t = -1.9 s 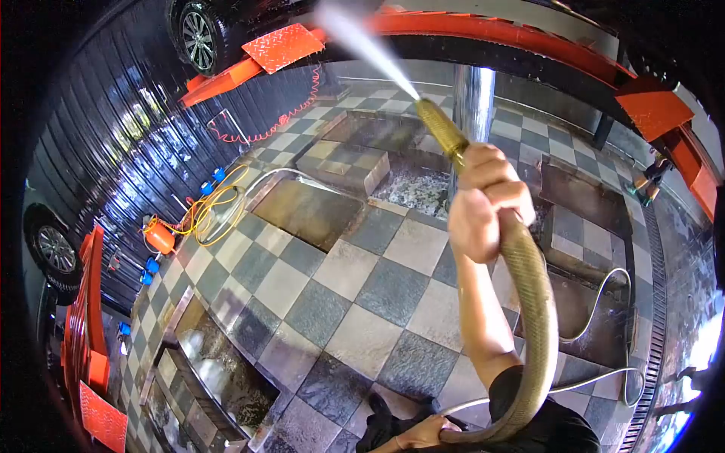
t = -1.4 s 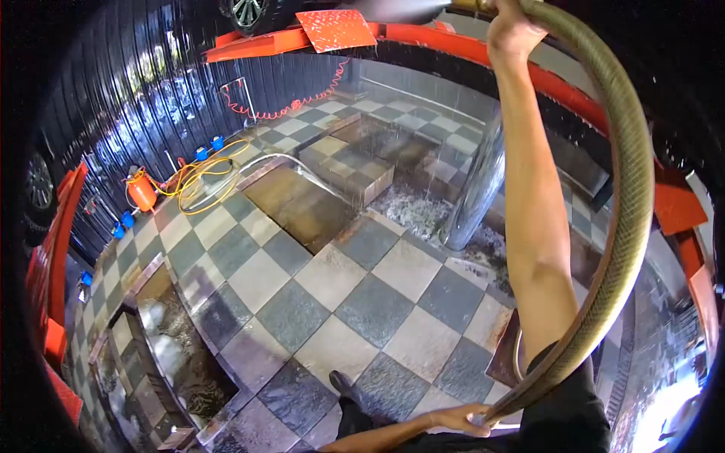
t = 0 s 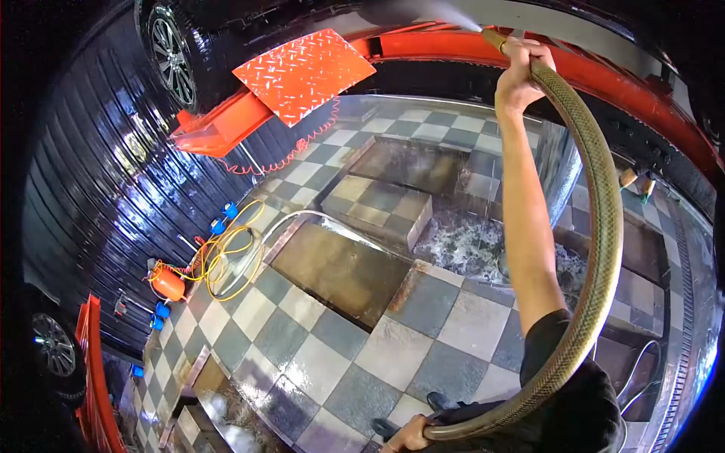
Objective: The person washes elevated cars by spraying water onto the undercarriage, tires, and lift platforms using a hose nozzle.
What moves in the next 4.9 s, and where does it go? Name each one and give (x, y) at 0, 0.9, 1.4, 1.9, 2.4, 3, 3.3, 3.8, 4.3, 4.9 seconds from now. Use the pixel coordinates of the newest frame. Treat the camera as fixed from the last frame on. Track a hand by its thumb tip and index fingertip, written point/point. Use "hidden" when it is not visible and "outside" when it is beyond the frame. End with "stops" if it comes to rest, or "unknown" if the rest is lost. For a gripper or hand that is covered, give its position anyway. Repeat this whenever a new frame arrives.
braided water hose with brass nozzle: (606, 215) (595, 203) outside hidden (122, 410) hidden hidden (111, 392) (90, 357) (80, 395)
left hand: (433, 436)/(439, 423) (415, 438)/(419, 428) outside outside outside (267, 435)/(276, 427) (269, 438)/(279, 430) (258, 452)/(270, 447) (238, 447)/(246, 441) (210, 450)/(217, 445)
right hand: (518, 45)/(515, 48) (458, 46)/(462, 55) (139, 154)/(138, 175) unknown

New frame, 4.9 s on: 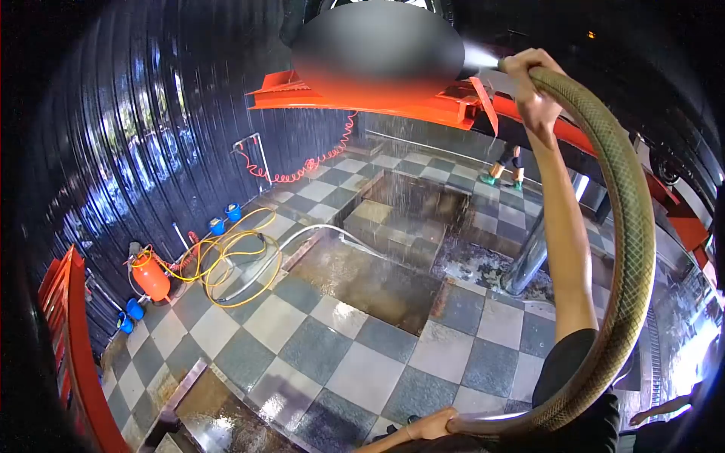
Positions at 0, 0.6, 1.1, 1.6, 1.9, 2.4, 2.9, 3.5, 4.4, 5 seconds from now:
braided water hose with brass nozzle: (633, 226) (645, 186) (525, 177) (331, 119) (286, 123) (194, 125) (179, 134) (200, 133) (248, 206) (277, 243)
left hand: (456, 434)/(459, 421) (422, 441)/(423, 432) (381, 438)/(390, 431) (292, 369)/(301, 364) (261, 337)/(272, 334) unknown
right hand: (513, 57)/(514, 61) (345, 1)/(360, 6) (255, 74)/(265, 79) (228, 66)/(234, 68) (231, 80)/(231, 81) (202, 95)/(201, 97) (190, 100)/(190, 101) (205, 98)/(203, 100) (195, 217)/(198, 217) (223, 274)/(227, 274)

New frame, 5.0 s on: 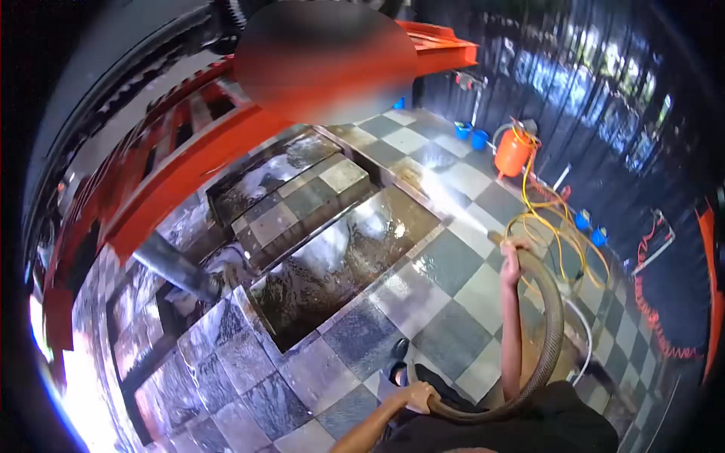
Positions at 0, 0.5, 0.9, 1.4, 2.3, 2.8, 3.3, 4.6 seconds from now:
braided water hose with brass nozzle: (554, 317) (588, 328) (628, 200) (656, 148) (608, 123) (590, 108) (586, 109) (601, 95)
left hand: (426, 410)/(434, 401) (438, 435)/(444, 421) (486, 379)/(488, 367) (559, 328)/(562, 318) (565, 240)/(557, 241) (562, 213)/(554, 213) (560, 216)/(553, 216) (558, 260)/(553, 256)
right hand: (508, 244)/(509, 250) (562, 247)/(561, 254) (611, 97)/(614, 105) (606, 57)/(607, 63) (577, 66)/(577, 69) (563, 55)/(563, 57) (557, 52)/(558, 55) (576, 55)/(574, 56)

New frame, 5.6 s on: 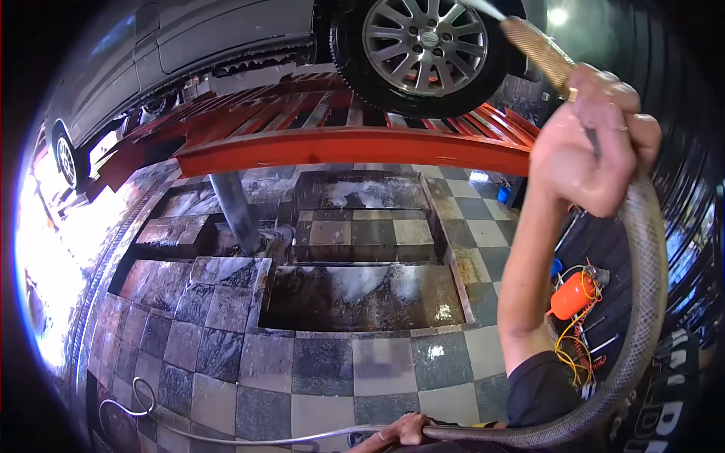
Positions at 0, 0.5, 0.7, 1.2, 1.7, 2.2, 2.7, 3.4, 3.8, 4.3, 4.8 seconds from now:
braided water hose with brass nozzle: (647, 294) (648, 364) (644, 370) (632, 360) (564, 356) (556, 373) (523, 375) outside (219, 369) (131, 304) (78, 257)
left hand: (429, 440)/(434, 431) (396, 452)/(405, 442) outside/(402, 445) outside/(403, 446) outside/(397, 448) outside/(397, 450) outside/(391, 452) (319, 418)/(333, 416) (252, 362)/(274, 365) (216, 354)/(226, 358) (136, 314)/(139, 315)
right hand: (611, 124)/(610, 135) (668, 163)/(668, 171) (658, 127)/(658, 141) (594, 126)/(593, 133) (378, 187)/(408, 203) (360, 210)/(387, 224) (297, 211)/(326, 224) (632, 45)/(621, 49) (451, 1)/(446, 10) (158, 78)/(161, 81) (60, 131)/(63, 131)

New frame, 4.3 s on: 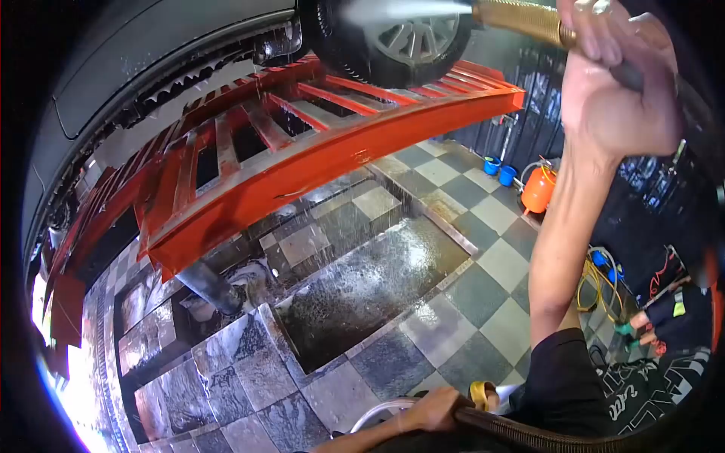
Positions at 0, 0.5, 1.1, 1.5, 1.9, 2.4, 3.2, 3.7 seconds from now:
braided water hose with brass nozzle: (555, 441) hidden hidden hidden hidden outside (320, 373) (389, 432)
left hand: (457, 417)/(464, 410) outside outside outside outside outside outside outside

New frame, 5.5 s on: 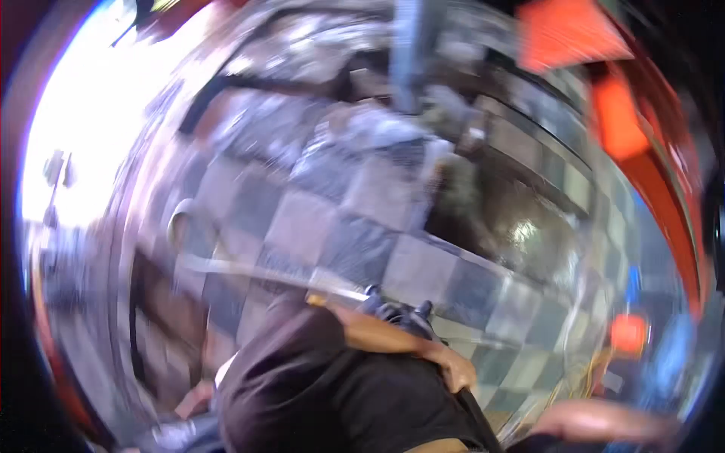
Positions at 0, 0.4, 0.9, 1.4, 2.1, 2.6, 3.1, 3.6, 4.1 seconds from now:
braided water hose with brass nozzle: (478, 419) (358, 315) (663, 377) (671, 293) (372, 159) (227, 220) (209, 350) (181, 363) (122, 268)
left hand: (448, 390)/(451, 387) (430, 374)/(434, 365) (400, 312)/(418, 314) (391, 252)/(404, 251) (265, 186)/(277, 193) (242, 201)/(254, 210) (224, 249)/(236, 254) (200, 263)/(210, 267) (163, 232)/(170, 236)

